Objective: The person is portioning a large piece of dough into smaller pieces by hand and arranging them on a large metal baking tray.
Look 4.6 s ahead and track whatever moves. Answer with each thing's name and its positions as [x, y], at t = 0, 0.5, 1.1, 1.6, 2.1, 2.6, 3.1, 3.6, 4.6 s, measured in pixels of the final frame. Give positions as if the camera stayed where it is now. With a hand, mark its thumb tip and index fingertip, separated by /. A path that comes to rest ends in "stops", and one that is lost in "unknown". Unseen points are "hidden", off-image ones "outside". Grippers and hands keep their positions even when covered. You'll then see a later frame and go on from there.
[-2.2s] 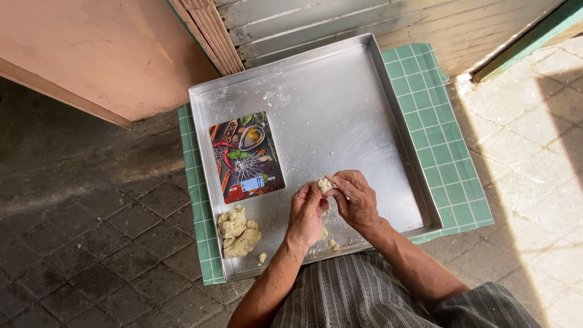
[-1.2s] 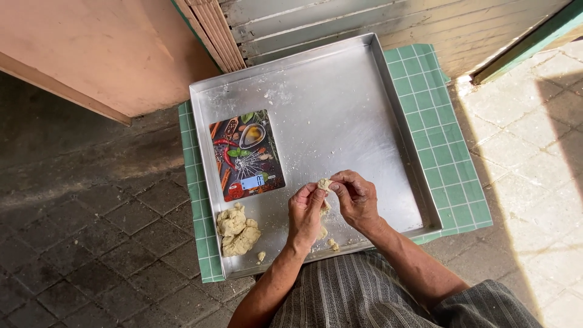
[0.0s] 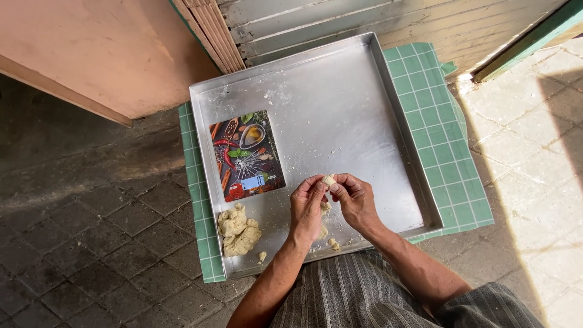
small pale dough ball: [329, 181] [328, 183] [324, 182] [330, 189] [325, 188] [325, 188] [324, 180] [315, 186] [323, 186]
left hand: [322, 183]/[327, 180] [320, 180]/[319, 177] [318, 181]/[323, 180] [322, 182]/[327, 188] [316, 179]/[321, 188] [313, 178]/[325, 189] [323, 181]/[326, 188] [306, 181]/[316, 186] [301, 181]/[324, 190]
right hand: [331, 184]/[328, 183] [329, 183]/[328, 185] [329, 184]/[326, 176] [331, 182]/[331, 181] [324, 187]/[322, 185] [328, 188]/[326, 185] [331, 181]/[325, 181] [319, 188]/[321, 180] [324, 188]/[326, 185]

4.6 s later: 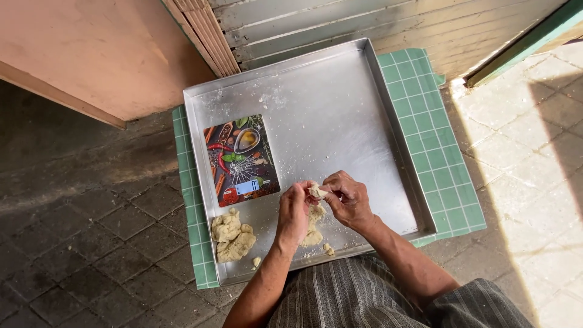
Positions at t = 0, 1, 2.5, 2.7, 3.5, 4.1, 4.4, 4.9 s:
left hand: [295, 186]/[318, 195] [304, 185]/[315, 196] [299, 184]/[305, 189] [303, 184]/[310, 192] [314, 186]/[319, 179] [312, 185]/[318, 192] [315, 193]/[323, 198] [317, 192]/[321, 188]
right hand: [318, 194]/[320, 190] [316, 193]/[316, 193] [315, 190]/[314, 190] [316, 191]/[315, 191] [327, 186]/[327, 187] [315, 198]/[316, 187] [321, 191]/[322, 190] [330, 183]/[329, 182]

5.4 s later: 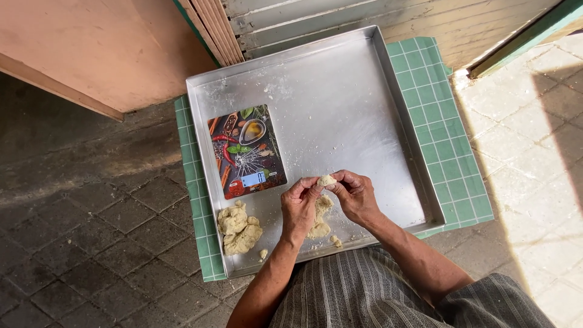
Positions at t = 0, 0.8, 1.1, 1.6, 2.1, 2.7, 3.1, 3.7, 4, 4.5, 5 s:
left hand: [321, 183]/[324, 179] [327, 180]/[330, 174] [324, 184]/[334, 186] [321, 181]/[330, 185] [324, 181]/[324, 178] [316, 181]/[324, 188] [315, 183]/[322, 188] [314, 184]/[323, 188] [315, 182]/[317, 175] stops

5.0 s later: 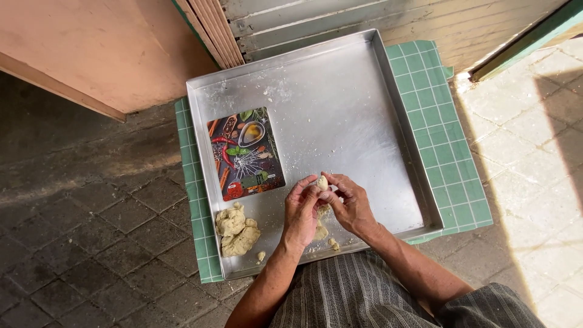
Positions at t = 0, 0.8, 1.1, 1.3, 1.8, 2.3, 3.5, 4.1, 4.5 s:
small pale dough ball: [322, 183] [318, 187] [320, 191] [296, 191] [276, 192] [301, 191] [325, 194] [326, 191] [330, 194]
left hand: [316, 187]/[317, 179] [315, 189]/[317, 185] [313, 192]/[320, 192] [287, 189]/[301, 187] [268, 193]/[275, 188] [290, 188]/[297, 181] [315, 188]/[325, 209] [315, 188]/[324, 199] [321, 190]/[330, 195]
right hand: [318, 193]/[321, 174] [325, 180]/[320, 183] [314, 199]/[317, 203] [328, 183]/[325, 173] [323, 127]/[325, 101] [323, 190]/[322, 177] [321, 203]/[326, 189] [331, 194]/[332, 195] [328, 190]/[327, 187]

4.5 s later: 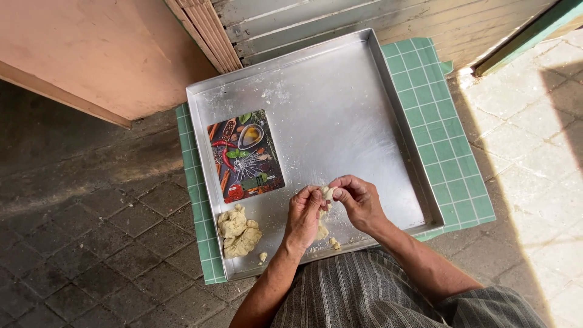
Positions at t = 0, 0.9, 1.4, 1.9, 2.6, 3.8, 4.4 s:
left hand: [318, 189]/[328, 195] [314, 192]/[321, 187] [322, 190]/[327, 181] [321, 185]/[327, 190] [317, 187]/[326, 192] [315, 188]/[322, 199] [318, 189]/[325, 188]
right hand: [325, 190]/[324, 186] [327, 186]/[327, 183] [328, 188]/[327, 183] [329, 196]/[333, 179] [334, 184]/[330, 182] [317, 200]/[316, 196] [327, 192]/[331, 195]

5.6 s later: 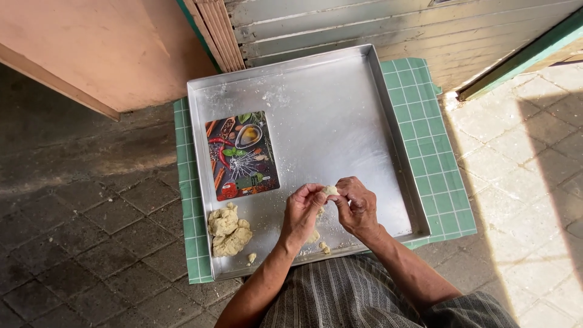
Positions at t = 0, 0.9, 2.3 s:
left hand: [324, 193]/[328, 193] [312, 188]/[318, 187] [322, 185]/[329, 191]
right hand: [327, 194]/[332, 198] [324, 186]/[323, 186] [333, 187]/[332, 183]

